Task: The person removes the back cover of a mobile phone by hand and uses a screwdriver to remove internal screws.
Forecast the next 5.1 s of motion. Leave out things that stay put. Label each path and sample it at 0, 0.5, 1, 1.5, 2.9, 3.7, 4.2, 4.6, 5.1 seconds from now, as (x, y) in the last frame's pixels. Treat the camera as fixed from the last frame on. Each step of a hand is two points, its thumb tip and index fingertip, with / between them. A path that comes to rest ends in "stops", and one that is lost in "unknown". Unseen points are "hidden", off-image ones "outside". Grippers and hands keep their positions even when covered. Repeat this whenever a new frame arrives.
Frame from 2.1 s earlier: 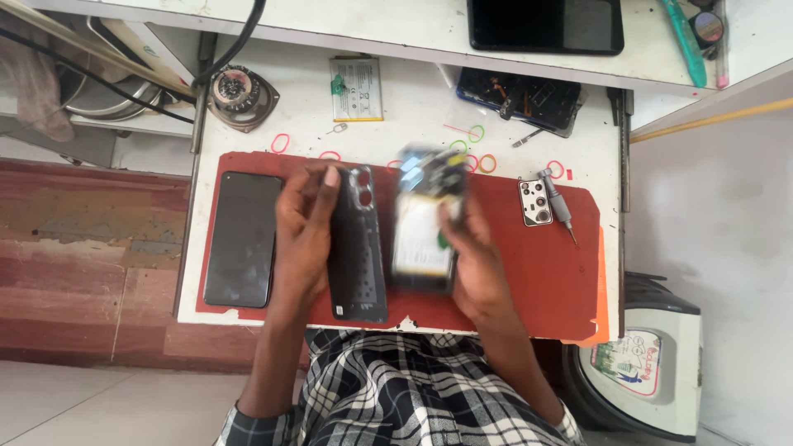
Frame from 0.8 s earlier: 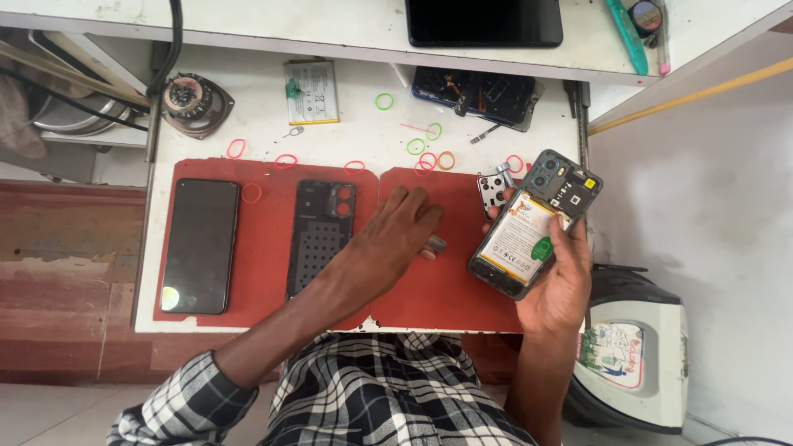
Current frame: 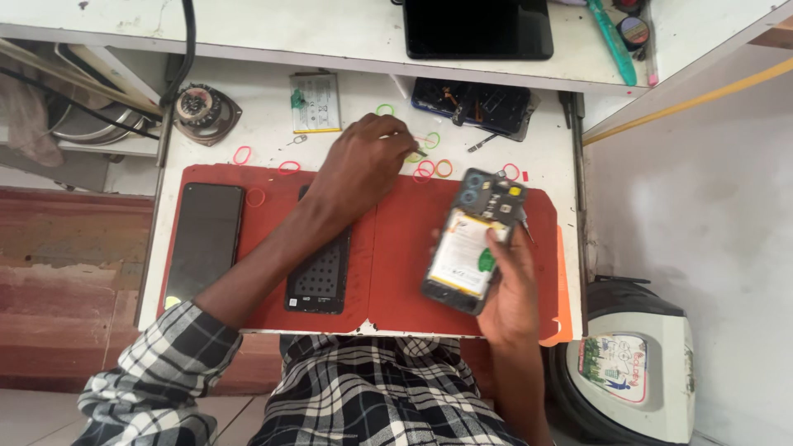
opened phone with exposed battery: (473, 242) (438, 244) (413, 238) (409, 243) (414, 246) stops
black phone back cover: (320, 253) (320, 253) (319, 236) (332, 237) (339, 243) stops
silver precision screwdriver: (496, 180) (496, 180) (496, 180) (496, 180) (501, 157) (449, 192) (440, 208) (435, 213) (442, 201)
small metal razor blade: (420, 151) (392, 156) (381, 195) (369, 232) (468, 260) stops
left hand: (404, 150)/(412, 146) (368, 162)/(376, 154) (317, 216)/(307, 220) (352, 235)/(350, 226) (343, 216)/(345, 200) (350, 228)/(351, 211) (365, 228)/(367, 214) (401, 206)/(403, 183) (401, 219)/(398, 185)
right hand: (490, 235)/(482, 206) (434, 230)/(455, 191) (394, 229)/(442, 185) (414, 230)/(428, 199) (504, 175)/(522, 143) (448, 202)/(450, 154) (435, 218)/(443, 179) (456, 214)/(438, 203) (473, 199)/(446, 180)

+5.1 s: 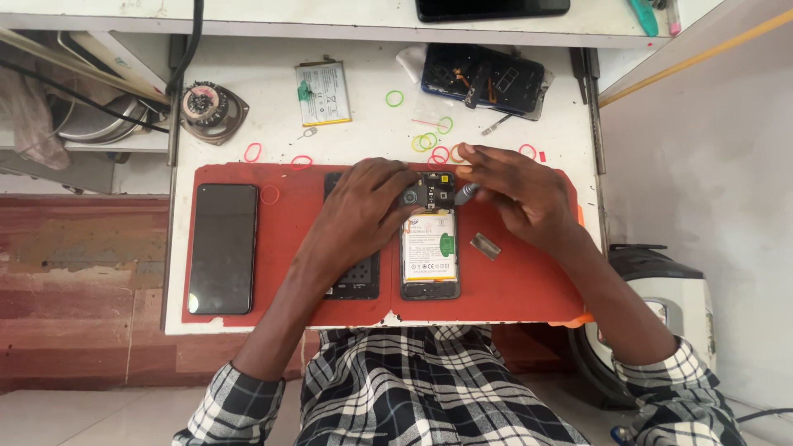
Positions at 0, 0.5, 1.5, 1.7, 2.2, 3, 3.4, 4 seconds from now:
silver precision screwdriver: (466, 193) (466, 185) (471, 167) (471, 168) (461, 185) (463, 181) (465, 176) (482, 148)
left hand: (416, 211)/(411, 175) (425, 225)/(430, 175) (429, 214)/(429, 195) (427, 216)/(429, 193) (424, 212)/(428, 192) (426, 213)/(427, 194) (425, 212)/(427, 195) (431, 212)/(427, 188)
right hand: (491, 186)/(463, 168) (495, 177)/(470, 158) (484, 181)/(475, 133) (483, 180)/(470, 135) (472, 197)/(457, 161) (485, 179)/(466, 158) (489, 177)/(465, 150) (480, 166)/(495, 118)

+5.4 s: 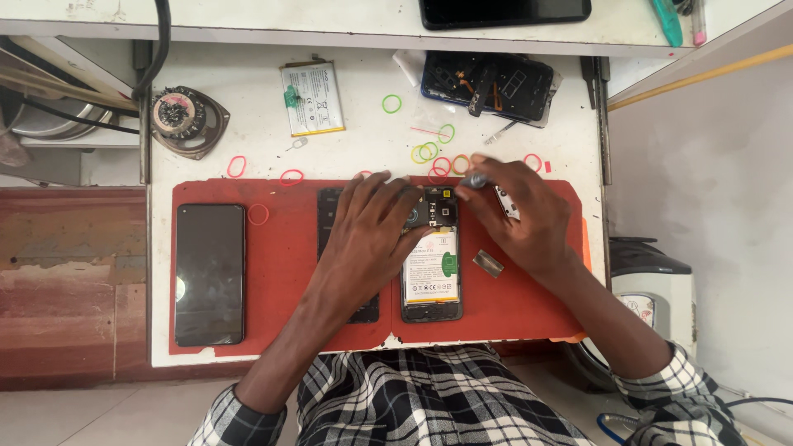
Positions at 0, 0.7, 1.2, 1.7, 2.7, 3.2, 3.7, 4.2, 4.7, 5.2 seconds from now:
silver precision screwdriver: (473, 181) (468, 183) (470, 185) (469, 183) (482, 171) (472, 179) (469, 187) (470, 183) (473, 178) (492, 174)
left hand: (426, 233)/(415, 190) (425, 232)/(414, 190) (426, 233)/(413, 191) (425, 233)/(414, 191) (425, 232)/(413, 193) (425, 232)/(414, 190) (424, 231)/(415, 190) (425, 232)/(414, 190) (425, 229)/(416, 192) (425, 208)/(434, 198)
right hand: (467, 189)/(479, 153) (490, 172)/(474, 158) (488, 178)/(480, 156) (482, 182)/(475, 160) (480, 177)/(499, 130) (470, 185)/(477, 149) (497, 176)/(474, 160) (489, 180)/(478, 158) (484, 185)/(489, 145) (497, 181)/(518, 134)

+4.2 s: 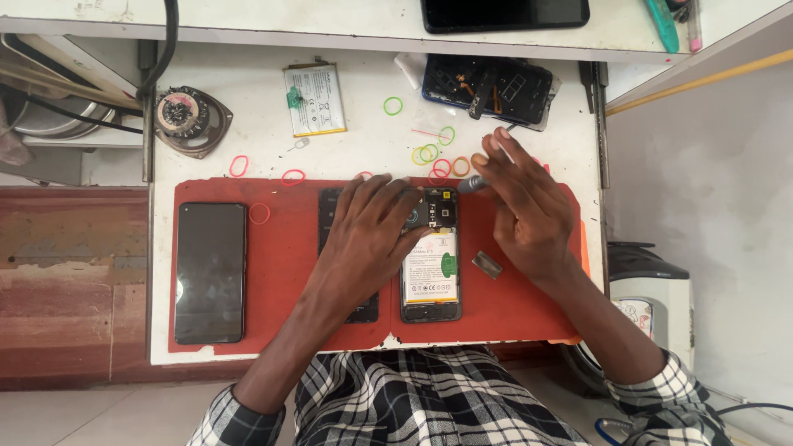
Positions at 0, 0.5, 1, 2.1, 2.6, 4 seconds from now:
silver precision screwdriver: (471, 185) (474, 179) (494, 175) (484, 172) (484, 173) (471, 178)
left hand: (426, 233)/(415, 191) (426, 230)/(417, 193) (426, 209)/(435, 199) (423, 209)/(436, 190) (424, 210)/(434, 197) (414, 183)/(413, 172)
right hand: (490, 182)/(479, 160) (485, 186)/(490, 146) (498, 182)/(520, 136) (489, 179)/(509, 133) (487, 180)/(509, 133) (473, 187)/(490, 143)

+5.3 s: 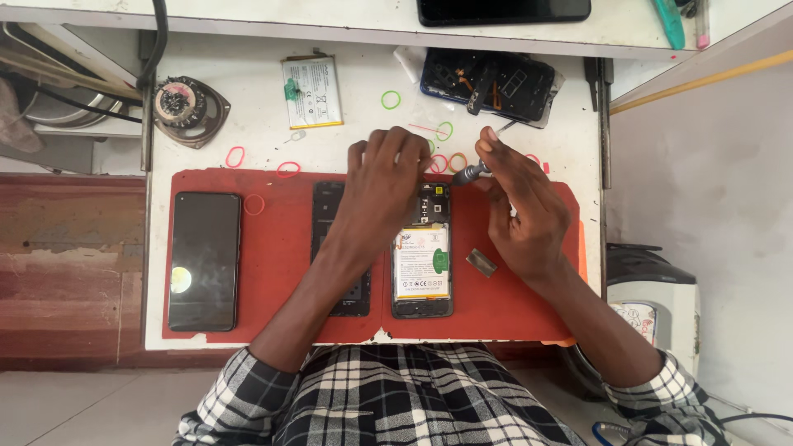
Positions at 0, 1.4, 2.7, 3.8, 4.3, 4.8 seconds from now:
silver precision screwdriver: (471, 173) (498, 164) (460, 175) (458, 183) stops
left hand: (411, 175)/(426, 152) (433, 191)/(442, 171) (440, 222)/(432, 181) (443, 219)/(436, 181) (441, 210)/(440, 183) (441, 207)/(440, 184)
right hand: (492, 179)/(485, 145) (491, 172)/(527, 125) (460, 190)/(470, 152) (472, 178)/(455, 165) (473, 181)/(459, 165) (492, 171)/(463, 155)

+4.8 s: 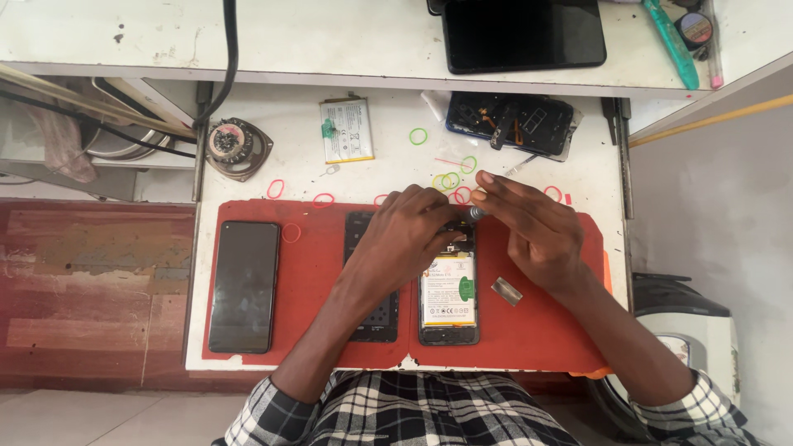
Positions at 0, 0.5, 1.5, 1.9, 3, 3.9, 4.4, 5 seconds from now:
silver precision screwdriver: (476, 213) (476, 204) (487, 202) (485, 195) (496, 185) stops
left hand: (459, 236)/(457, 215) (459, 236)/(457, 213) (465, 233)/(457, 211) (461, 236)/(450, 212) (454, 220)/(453, 203) (381, 268)/(374, 260) (379, 286)/(370, 275) (441, 233)/(440, 225)
right hand: (507, 202)/(480, 188) (498, 206)/(481, 178) (492, 209)/(506, 175) (497, 207)/(497, 163) (497, 194)/(514, 149) stops

